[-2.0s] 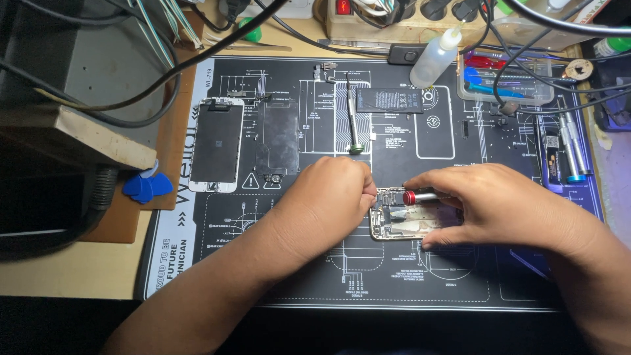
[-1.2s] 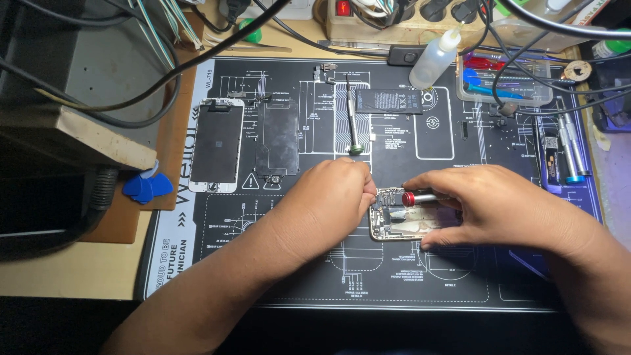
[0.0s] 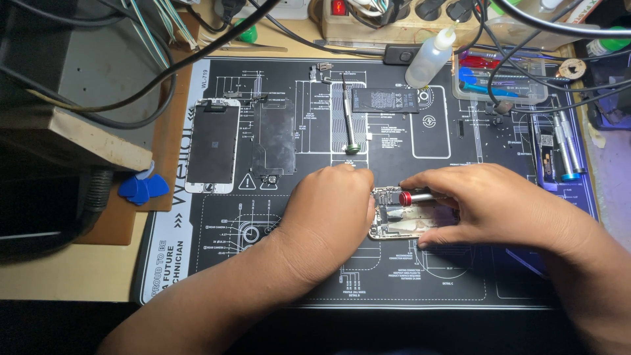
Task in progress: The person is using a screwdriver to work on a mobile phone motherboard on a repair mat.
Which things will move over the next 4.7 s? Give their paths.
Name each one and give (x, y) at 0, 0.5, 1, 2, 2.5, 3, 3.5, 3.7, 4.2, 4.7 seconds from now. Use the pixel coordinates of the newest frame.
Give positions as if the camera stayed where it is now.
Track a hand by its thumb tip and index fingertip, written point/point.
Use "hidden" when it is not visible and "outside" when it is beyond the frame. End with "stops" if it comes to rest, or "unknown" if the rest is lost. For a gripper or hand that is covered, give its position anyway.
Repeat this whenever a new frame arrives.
red-capped silver screwdriver: (427, 197) (427, 198) (428, 188) (407, 199) (402, 197) (408, 193) (424, 179) (438, 170) (424, 203) (406, 135)
small metal phone bracket: hidden hidden hidden hidden hidden hidden (387, 182) (393, 171) (392, 178) (379, 128)
left hand: (368, 197)/(356, 201) (344, 215)/(360, 208) (372, 196)/(360, 198) (364, 191)/(357, 200) (365, 195)/(361, 197) (358, 192)/(359, 196) (357, 190)/(358, 195) (353, 192)/(361, 191) (361, 202)/(356, 196) (358, 201)/(357, 194)
right hand: (422, 247)/(407, 189) (422, 247)/(407, 189) (413, 222)/(402, 185) (392, 206)/(389, 199) (391, 201)/(389, 199) (392, 199)/(392, 198) (399, 184)/(400, 183) (403, 179)/(407, 176) (416, 185)/(403, 174) (392, 132)/(396, 126)

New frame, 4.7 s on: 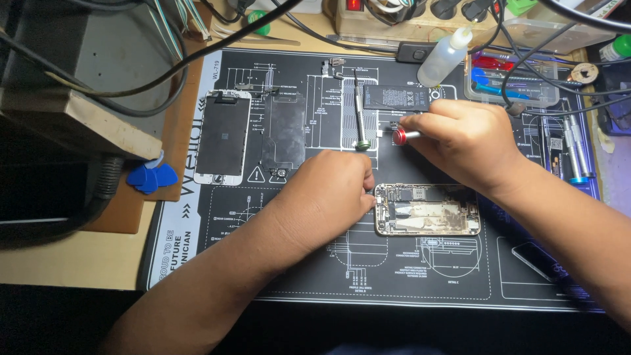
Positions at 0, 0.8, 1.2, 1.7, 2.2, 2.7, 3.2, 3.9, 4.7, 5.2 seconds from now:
red-capped silver screwdriver: (417, 134) (407, 137) (441, 141) (545, 201) (470, 176) (444, 200) (429, 208) (418, 215) (425, 216) (423, 217)
left hand: (366, 198)/(365, 191) (364, 198)/(365, 192) (363, 200)/(366, 192) (372, 241)/(373, 187) (379, 240)/(378, 186) (376, 234)/(371, 187) (375, 230)/(372, 188) (379, 232)/(372, 189) (361, 224)/(373, 188) (369, 210)/(369, 191)
right hand: (403, 131)/(407, 125) (426, 124)/(407, 122) (432, 140)/(426, 129) (536, 204)/(488, 182) (442, 184)/(522, 165) (423, 207)/(479, 195) (407, 219)/(453, 196) (401, 228)/(433, 211) (415, 227)/(443, 211) (432, 228)/(443, 209)

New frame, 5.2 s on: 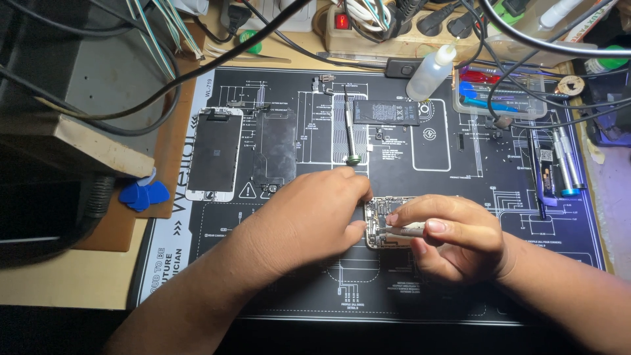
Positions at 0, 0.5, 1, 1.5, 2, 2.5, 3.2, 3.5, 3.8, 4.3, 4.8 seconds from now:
red-capped silver screwdriver: (410, 232) (409, 232) (408, 221) (423, 215) (461, 191) (454, 190) (450, 190) (450, 188) (448, 187) (445, 187) (425, 223)
green-capped silver screwdriver: (349, 127) (349, 127) (349, 127) (349, 127) (349, 127) (349, 127) (349, 127) (348, 118) stops
left hand: (359, 225)/(360, 205) (360, 219)/(362, 197) (356, 225)/(365, 221) (374, 225)/(369, 222) (362, 168)/(351, 166) (346, 160)/(346, 170) (347, 161)/(350, 167) (346, 154)/(343, 163) (343, 153)/(339, 156) (347, 155)/(344, 144) (363, 237)/(364, 195)
right hand: (420, 243)/(428, 225) (406, 240)/(417, 227) (399, 234)/(420, 211) (415, 225)/(459, 200) (449, 199)/(510, 184) (442, 198)/(501, 183) (439, 199)/(494, 182) (440, 199)/(494, 179) (438, 198)/(491, 176) (437, 198)/(489, 178) (419, 232)/(456, 214)

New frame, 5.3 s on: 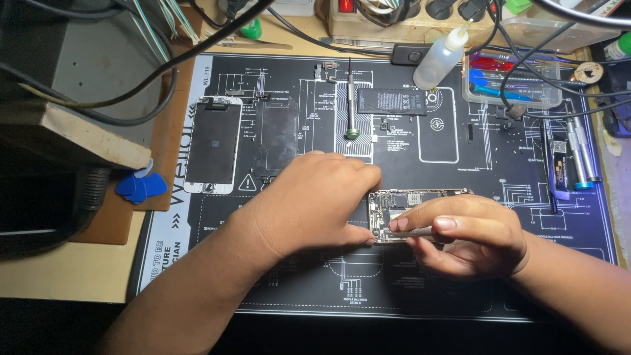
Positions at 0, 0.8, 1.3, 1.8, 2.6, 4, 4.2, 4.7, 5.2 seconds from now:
red-capped silver screwdriver: (418, 232) (408, 235) (413, 253) (418, 248) (425, 226) (424, 172) (435, 170) (467, 179) (466, 186)
left hand: (373, 243)/(358, 195) (373, 241)/(363, 195) (371, 240)/(357, 197) (362, 232)/(353, 196) (351, 221)/(357, 191) (354, 180)/(351, 185) (350, 182)/(348, 185) (343, 135)/(351, 127) (333, 140)/(346, 141)
right hand: (413, 241)/(441, 222) (414, 242)/(421, 230) (423, 265)/(396, 236) (410, 255)/(432, 257) (422, 235)/(457, 214) (410, 176)/(423, 172) (420, 173)/(434, 171) (456, 181)/(472, 172) (456, 188)/(471, 179)

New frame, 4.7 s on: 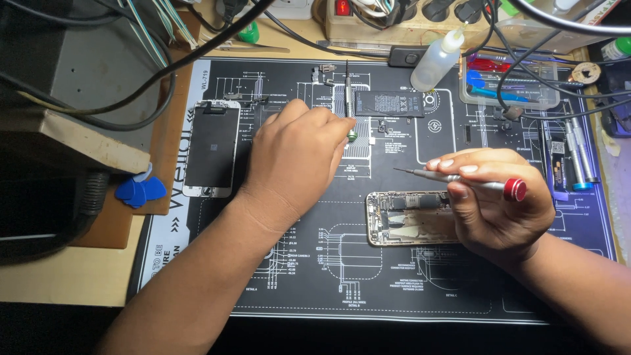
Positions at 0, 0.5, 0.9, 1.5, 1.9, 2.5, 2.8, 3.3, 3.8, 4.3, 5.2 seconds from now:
red-capped silver screwdriver: (463, 180) (462, 188) (501, 219) (488, 176) (549, 198) (578, 182) (577, 180) (592, 176) (497, 203) (486, 197) (478, 196)
green-capped silver screwdriver: (349, 103) (349, 104) (373, 97) (431, 150) (512, 171) (564, 166) (563, 164) (561, 168) (551, 170) stops
left hand: (341, 137)/(348, 129) (331, 142)/(343, 143) (378, 132)/(369, 143) (433, 205)/(425, 212) (407, 165)/(383, 177) (332, 150)/(328, 159) (343, 139)/(331, 144) (329, 141)/(334, 145) (322, 143)/(335, 143) (331, 110)/(341, 114) (322, 72)/(345, 55)
right hand: (453, 182)/(468, 173) (452, 190)/(467, 181) (480, 209)/(482, 203) (436, 179)/(440, 175) (526, 204)/(530, 208) (563, 189)/(572, 192) (557, 187)/(572, 187) (560, 186)/(576, 188) (483, 209)/(497, 206) (472, 203)/(469, 195) (465, 200)/(461, 197)

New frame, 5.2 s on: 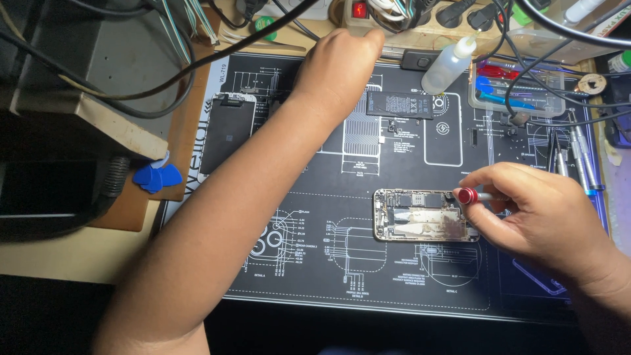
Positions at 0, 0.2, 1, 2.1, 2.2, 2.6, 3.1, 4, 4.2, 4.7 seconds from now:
red-capped silver screwdriver: (484, 197) (493, 210) (419, 213) (408, 207) (408, 208) (414, 210) (408, 211) (402, 229) (395, 229) (400, 214)
left hand: (337, 70)/(360, 55) (353, 55)/(366, 51) (380, 244)/(359, 200) (379, 243)/(358, 202) (379, 243)/(359, 202) (378, 243)/(358, 202) (378, 244)/(358, 203) (378, 243)/(361, 200) (377, 240)/(360, 201) (382, 248)/(378, 182)
right hand: (471, 200)/(467, 197) (488, 205)/(471, 204) (392, 235)/(400, 225) (387, 234)/(399, 223) (387, 234)/(398, 226) (393, 233)/(398, 227) (389, 230)/(398, 228) (395, 233)/(390, 230) (394, 234)/(401, 225) (400, 213)/(401, 209)

